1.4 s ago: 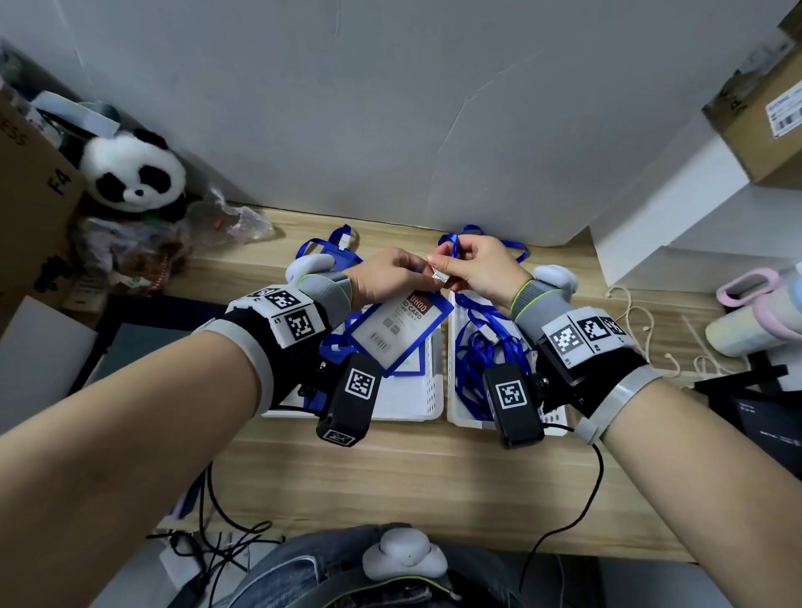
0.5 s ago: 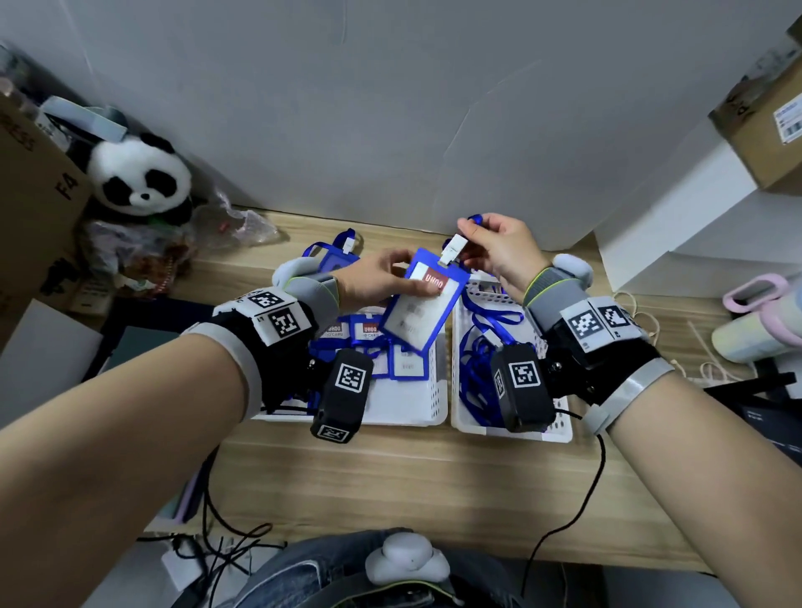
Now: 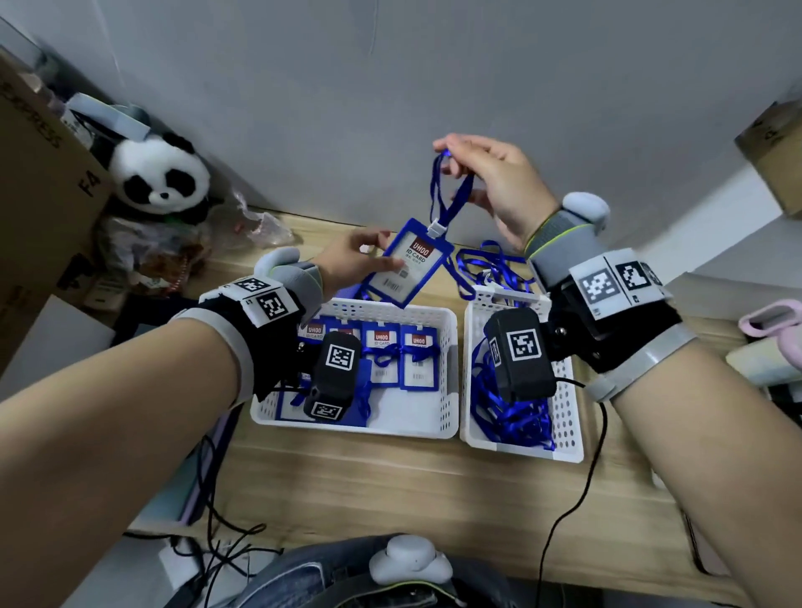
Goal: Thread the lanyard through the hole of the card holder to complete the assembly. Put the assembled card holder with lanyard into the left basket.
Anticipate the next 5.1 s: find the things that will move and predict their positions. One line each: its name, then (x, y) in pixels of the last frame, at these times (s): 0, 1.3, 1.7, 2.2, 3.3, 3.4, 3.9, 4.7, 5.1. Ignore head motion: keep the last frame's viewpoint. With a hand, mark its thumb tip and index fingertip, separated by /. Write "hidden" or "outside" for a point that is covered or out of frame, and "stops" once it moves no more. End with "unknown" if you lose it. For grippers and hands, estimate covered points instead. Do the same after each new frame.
blue card holder with printed card: (409, 263) (349, 263) (367, 273) (367, 273) (367, 273) (367, 273) hidden hidden hidden
blue lanyard with white clip: (446, 198) (378, 258) (387, 245) stops
plain blue card holder: (356, 401) (356, 401) (356, 401) (373, 332) (421, 308) (421, 308) (425, 303) (413, 299) (404, 301)
blue lanyard with white clip: hidden (352, 387) (352, 387) (376, 327) (433, 320) (434, 319) (439, 305) (425, 295) (419, 293)
left hand: (402, 260)/(388, 255) (338, 260)/(338, 246) (333, 259)/(348, 253) (363, 268)/(371, 277) (427, 289)/(416, 281) (427, 288)/(414, 278) (428, 287)/(430, 280) (411, 284)/(421, 282) (404, 281)/(401, 284)
right hand: (447, 142)/(440, 161) (378, 294)/(373, 312) (364, 369)/(362, 364) (397, 318)/(394, 318) (450, 314)/(449, 316) (454, 314)/(452, 319) (468, 295)/(458, 296) (451, 282)/(449, 288) (438, 293)/(439, 288)

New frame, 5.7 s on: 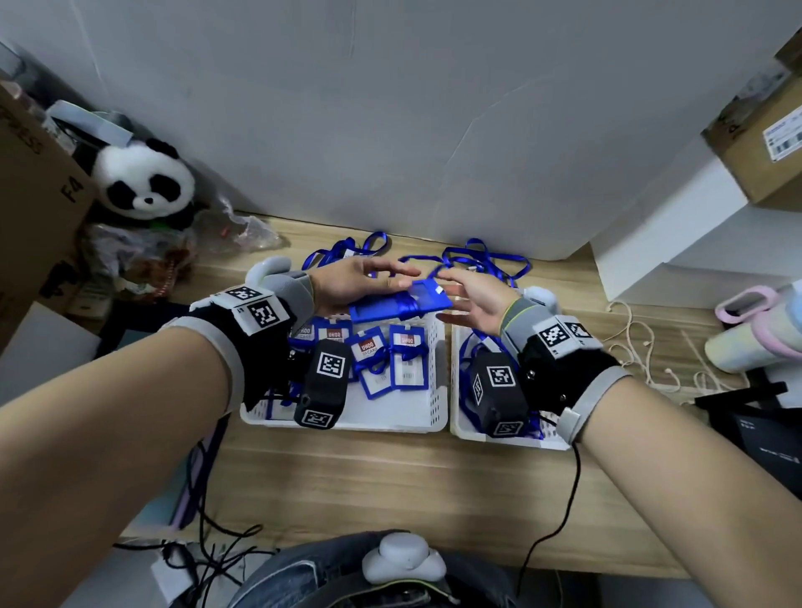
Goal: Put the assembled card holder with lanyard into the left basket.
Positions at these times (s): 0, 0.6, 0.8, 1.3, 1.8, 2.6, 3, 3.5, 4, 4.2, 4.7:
plain blue card holder: (400, 301) (392, 308) (379, 292) (384, 299) (385, 286) (388, 309) (390, 310) (382, 317) (386, 316) (384, 315) (409, 274)
blue lanyard with white clip: (407, 300) (419, 307) (433, 306) (420, 322) (441, 331) (439, 333) (439, 334) (440, 325) (442, 285) (452, 280) (450, 294)
left hand: (415, 286)/(419, 280) (398, 290)/(409, 281) (379, 264)/(374, 270) (405, 275)/(399, 288) (401, 262)/(391, 271) (416, 286)/(409, 271) (419, 287)/(413, 279) (404, 274)/(406, 287) (445, 294)/(449, 287) (434, 285)/(426, 306) (448, 236)/(439, 256)
right hand: (436, 271)/(427, 275) (422, 263)/(411, 286) (431, 274)/(449, 288) (409, 255)/(395, 280) (419, 256)/(403, 276) (428, 270)/(438, 281) (435, 274)/(451, 288) (425, 267)/(439, 293) (454, 198)/(442, 210) (486, 196)/(480, 214) (435, 287)/(431, 295)

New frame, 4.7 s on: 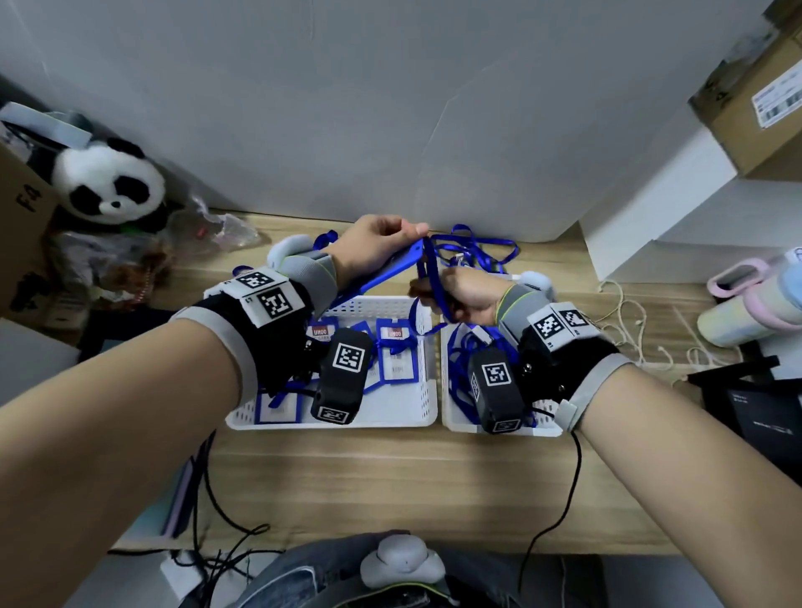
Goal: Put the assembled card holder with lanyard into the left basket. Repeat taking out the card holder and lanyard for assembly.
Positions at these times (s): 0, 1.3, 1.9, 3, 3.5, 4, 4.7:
plain blue card holder: (386, 270) (418, 301) (422, 321) (381, 336) (381, 335) (380, 333) (373, 316)
blue lanyard with white clip: (432, 286) (484, 243) (484, 243) hidden hidden hidden hidden
blue lanyard with white clip: hidden (478, 327) (487, 320) (444, 325) (441, 330) (442, 326) (429, 319)
left hand: (425, 227)/(418, 248) (426, 285)/(418, 283) (426, 298)/(427, 301) (407, 301)/(401, 309) (404, 301)/(401, 310) (404, 299)/(403, 300) (398, 276)/(390, 277)
right hand: (417, 280)/(413, 289) (470, 288)/(466, 295) (483, 319)/(490, 321) (420, 296)/(426, 302) (416, 299)/(419, 305) (401, 309)/(399, 291) (409, 272)/(400, 271)

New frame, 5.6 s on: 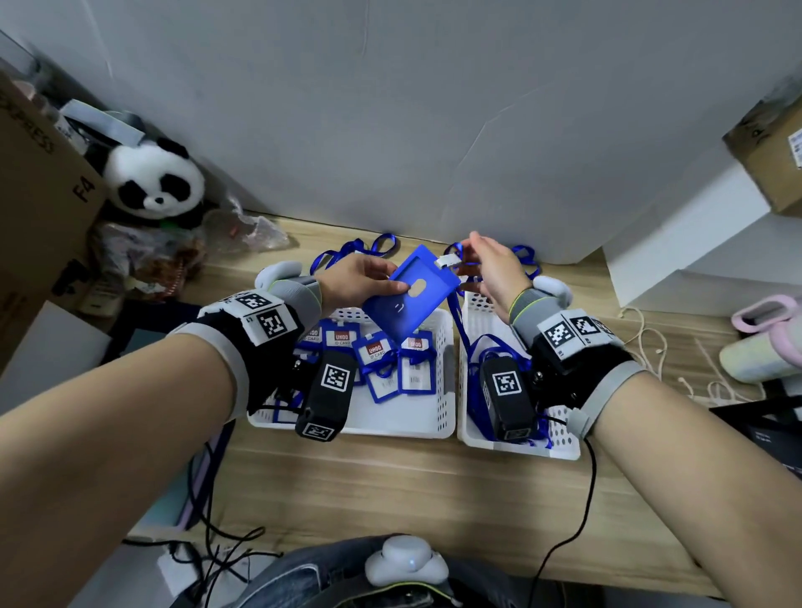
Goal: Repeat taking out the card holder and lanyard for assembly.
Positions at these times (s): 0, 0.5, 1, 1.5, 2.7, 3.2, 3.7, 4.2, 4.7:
plain blue card holder: (411, 293) (374, 209) (349, 204) (339, 261) (330, 260) stops
blue lanyard with white clip: (457, 313) (428, 287) (389, 193) (359, 259) (289, 274) (289, 274) (289, 274) hidden hidden
blue card holder with printed card: (380, 367) (380, 367) (380, 367) (380, 367) (386, 307) (395, 296) (390, 316) (412, 292) (388, 291)
blue lanyard with white clip: (381, 366) (381, 366) (381, 366) (381, 366) (390, 303) (407, 292) (447, 281) (411, 319) (422, 336)
left hand: (408, 286)/(404, 283) (367, 211)/(369, 208) (347, 214)/(356, 214) (331, 269)/(332, 258) (375, 282)/(377, 288) (387, 275)/(385, 273) (390, 301)/(389, 292) (397, 283)/(420, 273) (367, 291)/(377, 276)
right hand: (468, 239)/(454, 245) (420, 264)/(412, 286) (388, 209)/(381, 211) (377, 282)/(373, 293) (394, 274)/(400, 266) (445, 279)/(442, 281) (497, 252)/(499, 255) (440, 239)/(400, 259) (436, 282)/(437, 280)

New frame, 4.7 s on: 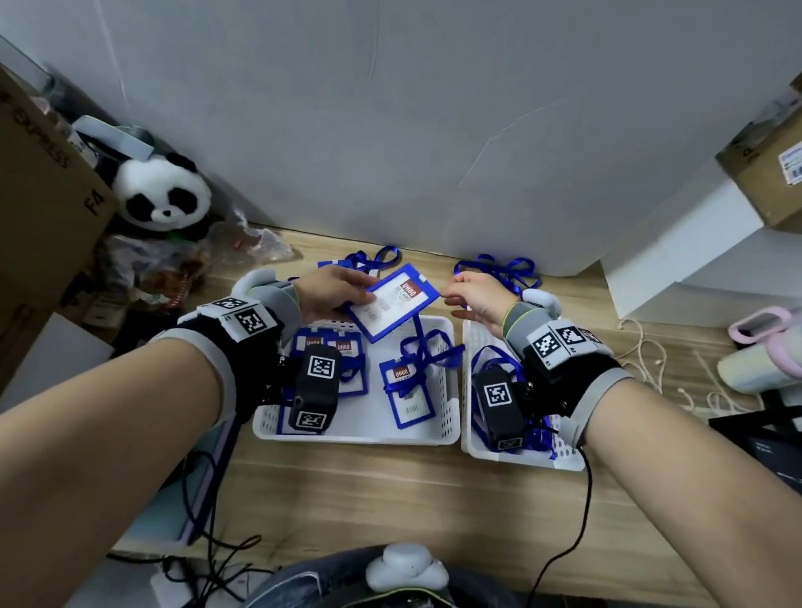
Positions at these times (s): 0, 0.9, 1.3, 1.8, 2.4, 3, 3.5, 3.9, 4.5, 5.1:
blue card holder with printed card: (392, 302) (387, 325) (395, 318) (396, 318) (395, 322) (383, 337) (392, 332) (385, 339) (422, 310) (434, 280)
blue lanyard with white clip: (427, 347) (439, 354) (439, 356) (440, 359) (436, 358) (445, 362) (456, 327) (458, 295) (474, 320) (537, 226)
left hand: (374, 302)/(383, 288) (421, 299)/(402, 284) (425, 296)/(421, 293) (427, 297)/(424, 295) (424, 302)/(417, 302) (415, 317)/(413, 303) (425, 319)/(431, 294) (414, 323)/(404, 304) (433, 286)/(442, 284) (443, 254)/(438, 252)
right hand: (441, 293)/(442, 292) (432, 279)/(436, 308) (438, 283)/(455, 301) (440, 286)/(457, 302) (442, 292)/(458, 306) (421, 304)/(441, 329) (449, 250)/(446, 271) (489, 225)/(501, 236) (448, 302)/(447, 309) (497, 224)/(499, 234)

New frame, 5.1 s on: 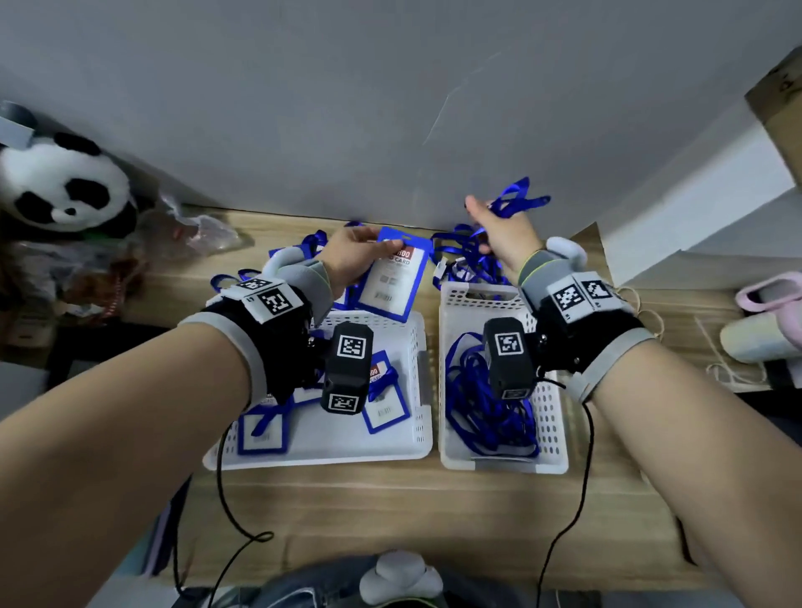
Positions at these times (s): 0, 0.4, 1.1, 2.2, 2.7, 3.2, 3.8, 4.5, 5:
blue card holder with printed card: (395, 275) (404, 292) (404, 339) (433, 357) (415, 366) (410, 368) (477, 359) (391, 338) (349, 325)
blue lanyard with white clip: (514, 203) (494, 239) (493, 253) hidden hidden hidden hidden hidden hidden
blue lanyard with white clip: hidden (489, 387) (486, 398) (531, 342) (543, 341) (605, 343) (613, 358) (574, 361) (573, 372)
left hand: (403, 243)/(398, 239) (404, 258)/(401, 266) (420, 323)/(412, 320) (460, 344)/(454, 323) (447, 357)/(457, 294) (422, 353)/(454, 323) (498, 328)/(469, 328) (401, 282)/(422, 280) (385, 252)/(412, 258)
right hand: (467, 200)/(469, 213) (486, 245)/(494, 239) (474, 396)/(474, 399) (521, 256)/(508, 282) (582, 169)/(578, 248) (685, 130)/(702, 223) (677, 145)/(698, 260) (638, 156)/(663, 256) (611, 163)/(627, 251)

